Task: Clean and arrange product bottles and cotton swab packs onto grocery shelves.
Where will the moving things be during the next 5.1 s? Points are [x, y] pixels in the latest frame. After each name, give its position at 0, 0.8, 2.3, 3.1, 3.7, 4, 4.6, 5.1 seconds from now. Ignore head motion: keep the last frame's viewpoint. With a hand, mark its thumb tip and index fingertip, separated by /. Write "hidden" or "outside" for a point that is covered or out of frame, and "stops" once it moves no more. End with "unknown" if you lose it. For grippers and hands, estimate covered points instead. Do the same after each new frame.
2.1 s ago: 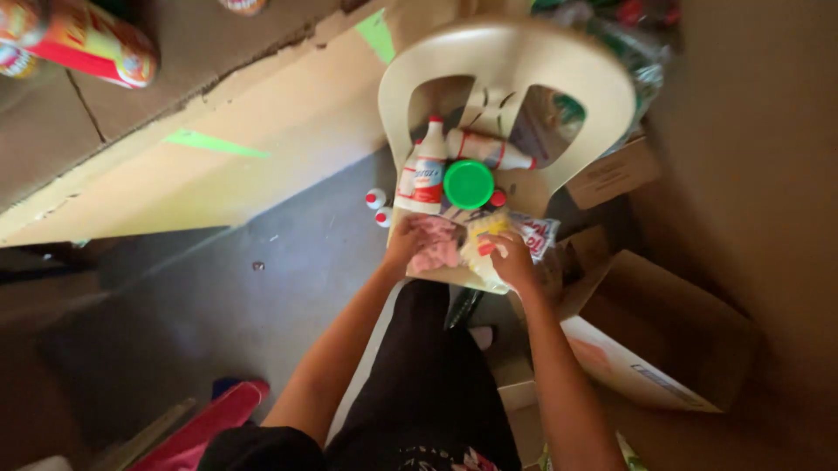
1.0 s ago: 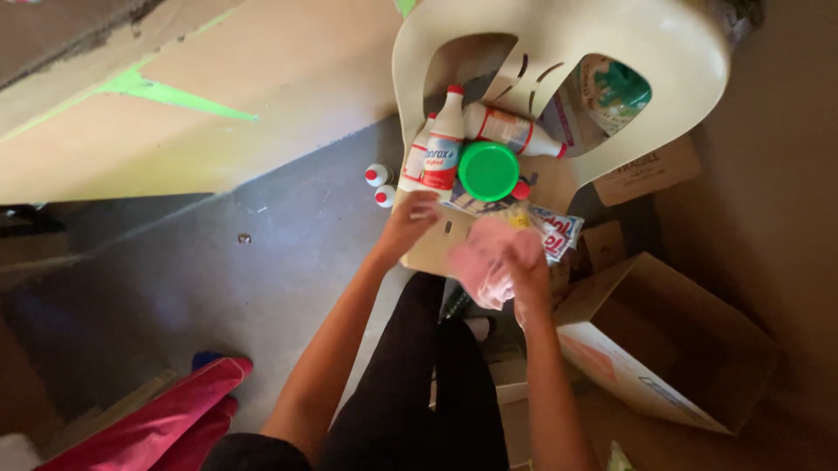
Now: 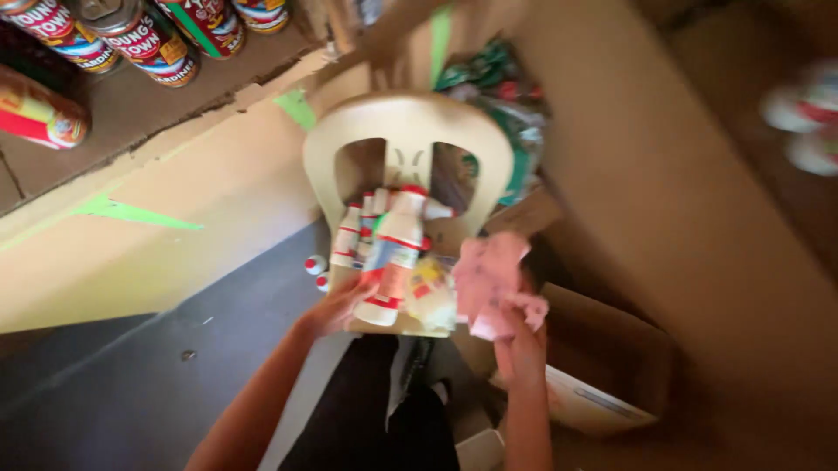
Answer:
pink cloth: [495, 284] [678, 429] outside [677, 448] [657, 354] [657, 246] [623, 102] [632, 78]
large white bleach bottle with blue and red label: [393, 255] [762, 366] outside outside outside [807, 164] outside outside
left hand: [379, 279]/[395, 272] [707, 404]/[706, 362] [748, 470]/[789, 380] [746, 362]/[740, 360] [752, 335]/[717, 237] [689, 197]/[686, 115] [708, 41]/outside outside
right hand: [505, 313]/[519, 299] [668, 460]/[706, 441] outside [691, 463]/[762, 432] [697, 343]/[751, 300] [698, 213]/[779, 187] [652, 67]/[709, 27] [665, 45]/[712, 16]

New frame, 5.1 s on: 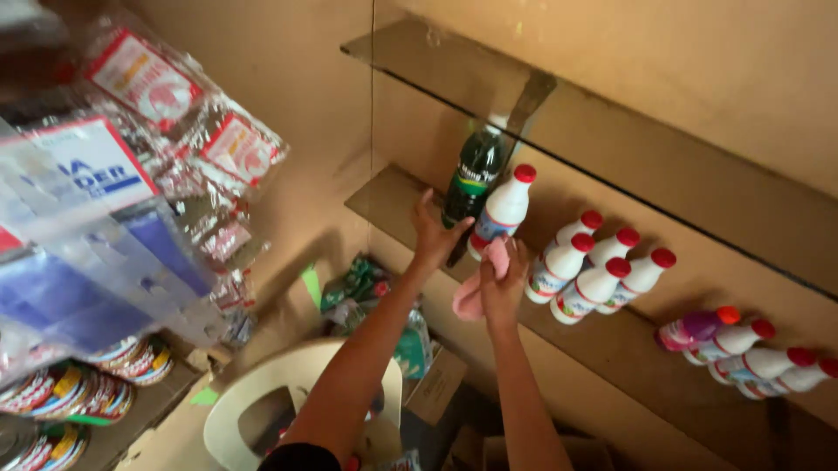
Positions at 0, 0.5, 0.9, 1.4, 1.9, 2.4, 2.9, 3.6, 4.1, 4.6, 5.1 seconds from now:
pink cloth: [479, 283] [473, 285] [486, 237] [518, 289] [518, 289] [518, 289] [518, 289] [518, 289] [525, 276] [504, 275] [511, 257]
large white bleach bottle with blue and red label: [501, 213] [509, 210] [531, 230] [531, 230] [531, 230] [531, 230] [531, 230] [531, 230] [531, 230] [531, 230] [543, 215]
green bottle with white cap: [475, 173] [457, 193] [411, 253] [485, 323] outside outside outside outside stops
left hand: [470, 217]/[431, 190] [475, 219]/[461, 194] [433, 277]/[413, 244] [497, 323]/[480, 278] outside/[823, 127] [594, 197]/[568, 124] [601, 164]/[574, 121] [606, 177]/[594, 113] [522, 279]/[527, 254] [500, 273]/[483, 217] [519, 260]/[494, 234]
right hand: [488, 260]/[507, 238] [484, 265]/[522, 233] [471, 264]/[513, 230] [487, 345]/[519, 260] outside [702, 78]/[815, 33] [587, 25]/outside [603, 67]/[667, 2] [540, 319]/[525, 291] [502, 322]/[505, 279] [505, 281]/[524, 253]

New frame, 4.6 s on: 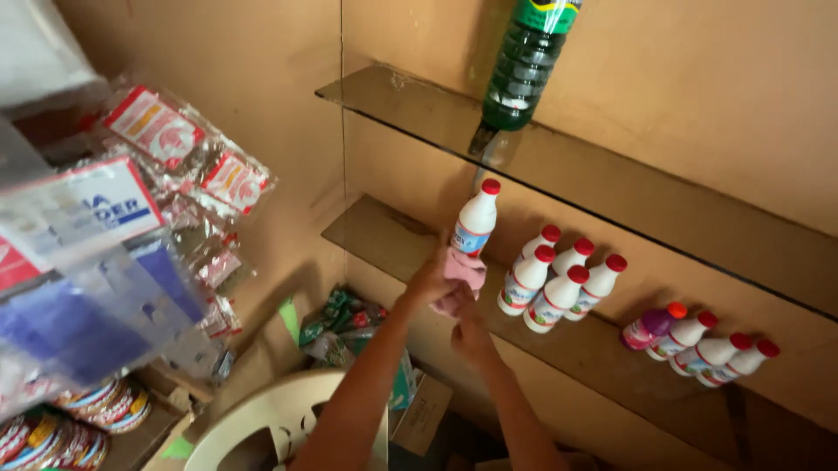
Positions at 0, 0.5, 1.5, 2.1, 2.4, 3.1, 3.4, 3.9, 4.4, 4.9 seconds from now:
pink cloth: [460, 280] [466, 266] outside outside outside outside outside outside outside outside
large white bleach bottle with blue and red label: [474, 225] [477, 214] hidden hidden hidden hidden hidden [446, 186] stops
medium white bleach bottle with red cap: hidden hidden [286, 467] [286, 467] [279, 464] outside [454, 468] outside outside outside
left hand: [457, 279]/[437, 229] [474, 268]/[450, 246] outside outside outside outside outside outside outside outside
right hand: [463, 326]/[462, 286] [464, 290]/[479, 263] outside/[455, 460] outside outside outside outside outside outside outside

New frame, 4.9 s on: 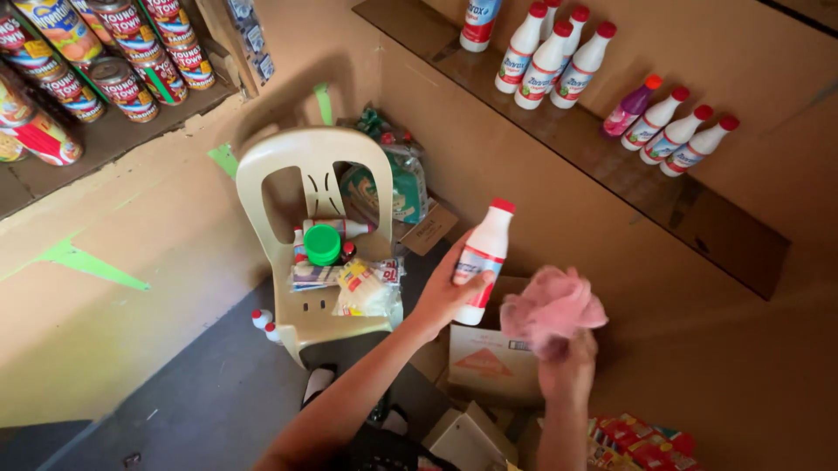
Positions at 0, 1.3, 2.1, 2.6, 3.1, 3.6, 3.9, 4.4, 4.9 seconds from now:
pink cloth: [553, 309] [546, 181] [581, 125] [442, 250] [390, 306] [400, 335] [457, 317] [548, 284] [550, 344]
medium white bleach bottle with red cap: [481, 263] [541, 139] [568, 77] stops
clear pack of white sticks with yellow label: [361, 288] [361, 288] [361, 288] [361, 288] [355, 298] [371, 300] [378, 291] [501, 330] [548, 251]
left hand: [487, 273]/[480, 240] [537, 143]/[547, 113] [530, 170]/[545, 135] [396, 298]/[412, 279] [359, 312]/[345, 312] [373, 312]/[354, 310] [377, 296]/[369, 283] [515, 293]/[539, 293] [539, 233]/[558, 251]
right hand: [554, 318]/[551, 301] [550, 136]/[566, 118] [561, 122]/[600, 107] [441, 250]/[456, 233] [388, 305]/[392, 284] [400, 333]/[403, 313] [460, 317]/[470, 304] [527, 302]/[535, 278] [555, 368]/[550, 344]

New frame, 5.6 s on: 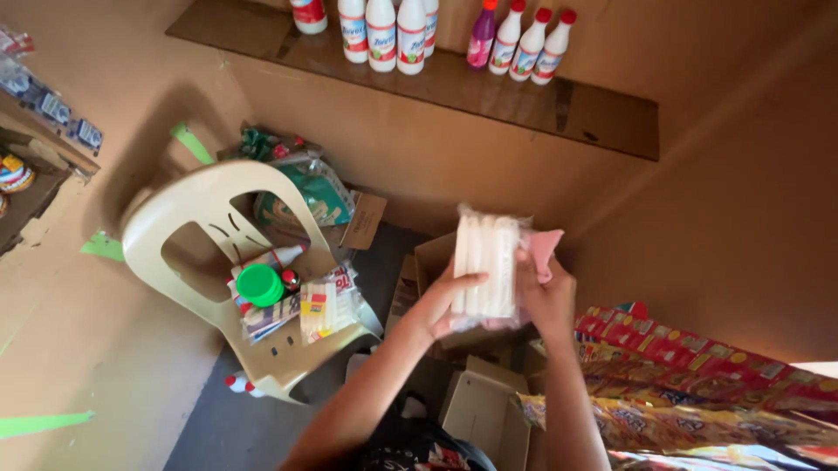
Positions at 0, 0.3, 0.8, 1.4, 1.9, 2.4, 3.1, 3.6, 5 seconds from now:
pink cloth: [541, 253] [593, 250] [479, 220] [466, 308] [482, 244] [380, 228] [579, 204] [601, 154] [357, 370]
clear pack of white sticks with yellow label: [487, 267] [467, 249] [463, 283] [465, 245] [398, 235] [364, 193] [576, 134] [585, 125] hidden
clear pack of white sticks with yellow label: [326, 307] [326, 307] [326, 307] [326, 307] [326, 307] [326, 307] [326, 307] [326, 307] [333, 339]
left hand: [479, 278]/[488, 254] [464, 250]/[460, 218] [442, 249]/[476, 251] [426, 245]/[441, 213] [400, 231]/[409, 219] [352, 197]/[383, 198] [570, 161]/[553, 125] [580, 157]/[578, 120] [325, 367]/[316, 366]
right hand: [526, 262]/[525, 259] [604, 265]/[599, 245] [479, 242]/[479, 221] [465, 288]/[488, 253] [486, 266]/[478, 248] [387, 254]/[377, 229] [597, 166]/[604, 158] [591, 173]/[602, 140] [357, 356]/[350, 332]

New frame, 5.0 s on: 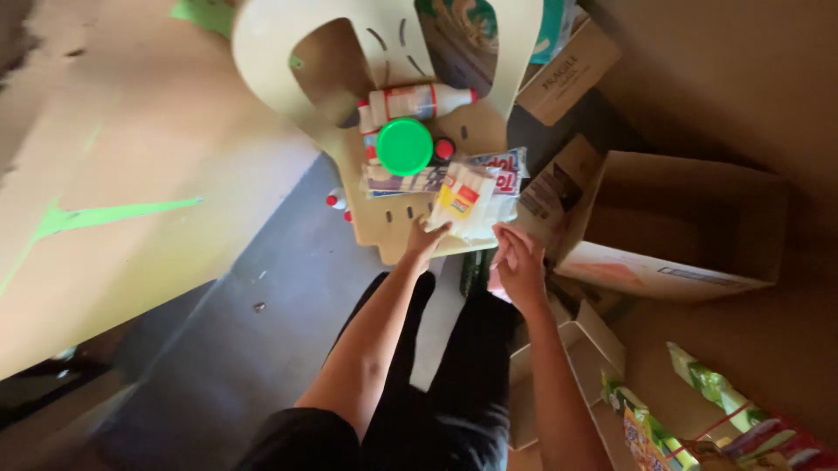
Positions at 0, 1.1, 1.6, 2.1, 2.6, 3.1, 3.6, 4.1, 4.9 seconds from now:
pink cloth: [498, 279] [604, 339] [822, 150] [504, 174] [530, 269] [609, 162] [441, 233] [637, 221] [454, 184]
clear pack of white sticks with yellow label: [462, 201] [603, 225] [554, 74] [467, 23] [607, 164] [481, 149] [447, 72] [567, 155] [409, 74]
left hand: [445, 230]/[434, 221] [534, 147]/[615, 123] [470, 74]/[545, 10] [394, 124]/[500, 81] [535, 217]/[492, 70] [431, 149]/[454, 72] [405, 158]/[446, 110] [447, 174]/[497, 78] [394, 264]/[398, 143]
right hand: [501, 259]/[505, 231] [687, 277]/[649, 170] [764, 230]/[792, 134] [512, 258]/[502, 224] [607, 185]/[599, 146] [572, 238]/[572, 179] [441, 299]/[425, 267] [539, 234]/[572, 167] [431, 280]/[390, 222]

